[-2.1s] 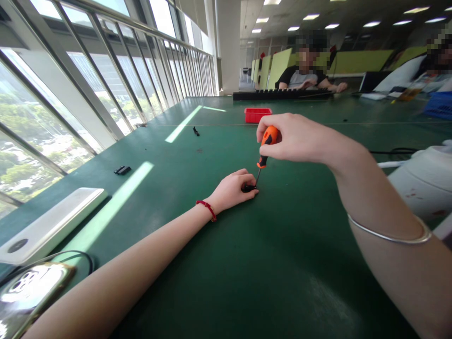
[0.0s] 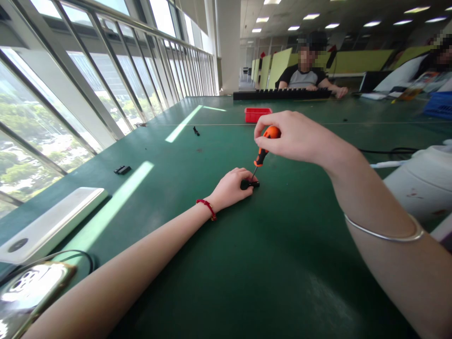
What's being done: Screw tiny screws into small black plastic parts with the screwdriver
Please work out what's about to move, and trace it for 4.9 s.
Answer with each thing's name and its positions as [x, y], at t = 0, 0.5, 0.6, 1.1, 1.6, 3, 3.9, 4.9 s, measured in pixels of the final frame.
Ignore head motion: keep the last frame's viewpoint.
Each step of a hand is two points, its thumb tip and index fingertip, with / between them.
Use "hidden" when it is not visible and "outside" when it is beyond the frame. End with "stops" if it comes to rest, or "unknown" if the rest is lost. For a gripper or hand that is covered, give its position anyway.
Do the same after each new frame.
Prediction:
orange and black screwdriver: [264, 148] [261, 147] [262, 149] [260, 148] [290, 152] [268, 181] [277, 176] [272, 181]
small black plastic part: [250, 185] [250, 185] [251, 185] [251, 184] [250, 183] [259, 180] [258, 181] [152, 164]
left hand: [251, 188]/[257, 186] [252, 189]/[252, 183] [252, 191]/[255, 184] [253, 189]/[252, 187] [251, 189]/[250, 187] [252, 180]/[253, 181] [252, 186]/[249, 186] [150, 166]/[146, 166]
right hand: [254, 143]/[260, 144] [250, 143]/[258, 143] [251, 140]/[258, 146] [252, 149]/[253, 147] [275, 156]/[273, 161] [260, 187]/[260, 183] [267, 181]/[266, 177] [265, 186]/[263, 184]

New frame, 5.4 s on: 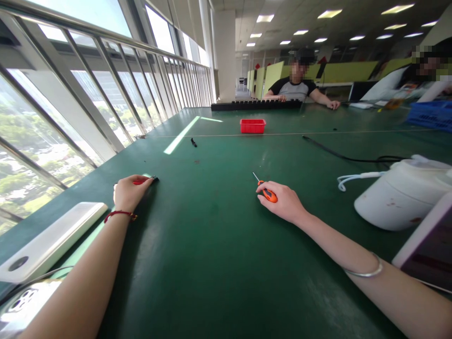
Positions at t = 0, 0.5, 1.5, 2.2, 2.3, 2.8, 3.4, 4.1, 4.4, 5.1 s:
orange and black screwdriver: [266, 191] [266, 191] [266, 192] [267, 190] [270, 187] [279, 204] [282, 209] [281, 212] [280, 212] [280, 201]
small black plastic part: [153, 180] [154, 180] [126, 185] stops
small black plastic part: hidden hidden [149, 178] [227, 184] [242, 186] [240, 189] [242, 192] stops
left hand: [154, 181]/[150, 181] [153, 181]/[149, 181] [152, 182]/[149, 180] [227, 183]/[229, 183] [242, 188]/[244, 188] [244, 190]/[245, 188] [242, 194]/[244, 193] stops
right hand: [260, 198]/[258, 195] [260, 198]/[258, 196] [260, 199]/[258, 196] [262, 195]/[258, 191] [265, 193]/[260, 185] [271, 206]/[268, 201] [270, 208]/[269, 207] [266, 208]/[268, 206] [266, 208]/[273, 197] [270, 207]/[282, 188]

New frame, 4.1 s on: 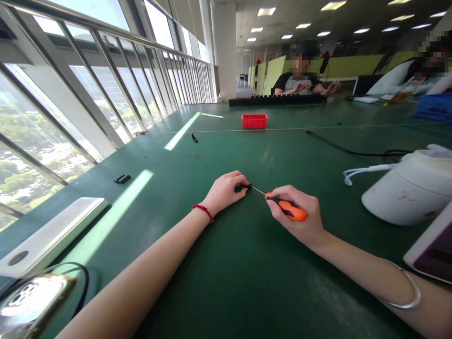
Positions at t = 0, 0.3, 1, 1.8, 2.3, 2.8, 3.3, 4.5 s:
orange and black screwdriver: [285, 206] [284, 206] [284, 194] [282, 195] [284, 198] [284, 206] stops
right hand: [269, 202]/[271, 200] [269, 202]/[277, 190] [273, 201]/[286, 181] [273, 198]/[280, 181] [274, 196]/[275, 190] [272, 203]/[273, 204] [268, 202]/[271, 203] [266, 203]/[274, 192]

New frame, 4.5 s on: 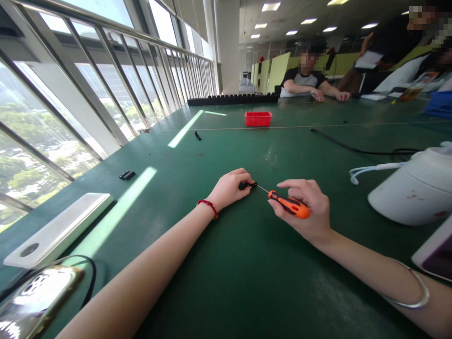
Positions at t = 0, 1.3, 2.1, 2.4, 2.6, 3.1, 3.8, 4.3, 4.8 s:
orange and black screwdriver: [287, 202] [289, 204] [289, 206] [288, 207] [289, 205] [289, 196] [288, 206] [289, 204] [288, 191]
right hand: [272, 200]/[279, 189] [272, 200]/[277, 195] [272, 201]/[277, 192] [274, 201]/[288, 174] [273, 200]/[277, 193] [277, 198]/[283, 183] [271, 202]/[274, 195] [273, 199]/[275, 190] [276, 197]/[285, 179]

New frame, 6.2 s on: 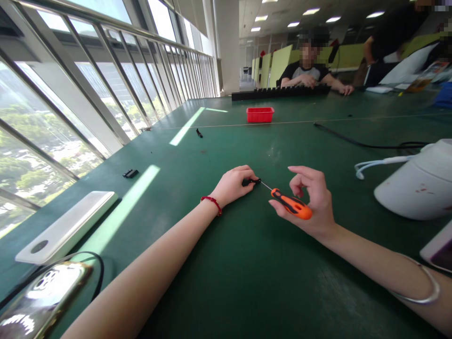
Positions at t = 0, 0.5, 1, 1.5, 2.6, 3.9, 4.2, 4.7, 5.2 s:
orange and black screwdriver: [290, 202] [287, 200] [290, 197] hidden [298, 208] [300, 203] stops
right hand: [272, 199]/[286, 172] [273, 198]/[274, 199] [277, 194]/[278, 195] unknown

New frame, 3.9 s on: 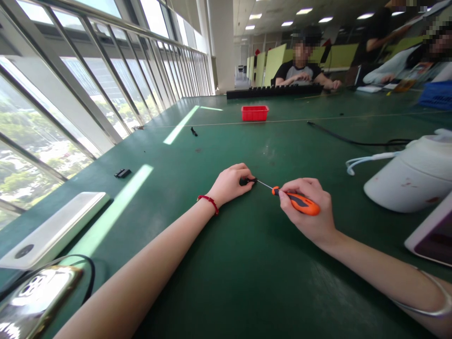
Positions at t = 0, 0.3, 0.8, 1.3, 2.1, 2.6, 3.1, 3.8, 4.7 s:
orange and black screwdriver: [294, 200] [294, 199] [295, 199] [293, 199] [293, 198] [293, 188] [293, 187] [290, 187] [300, 195]
small black plastic part: [248, 181] [247, 180] [248, 181] [247, 180] [248, 180] [248, 180] [247, 180] [259, 217] [259, 218]
left hand: [251, 183]/[253, 183] [252, 183]/[253, 183] [251, 183]/[253, 183] [251, 182]/[253, 182] [252, 183]/[253, 183] [252, 183]/[253, 183] [252, 183]/[253, 183] [265, 218]/[265, 217] [261, 220]/[264, 219]
right hand: [281, 194]/[283, 199] [282, 194]/[283, 199] [281, 194]/[284, 200] [281, 194]/[284, 199] [276, 193]/[284, 186] [280, 194]/[291, 177] [279, 188]/[288, 187] [284, 170]/[286, 171] [291, 171]/[298, 181]

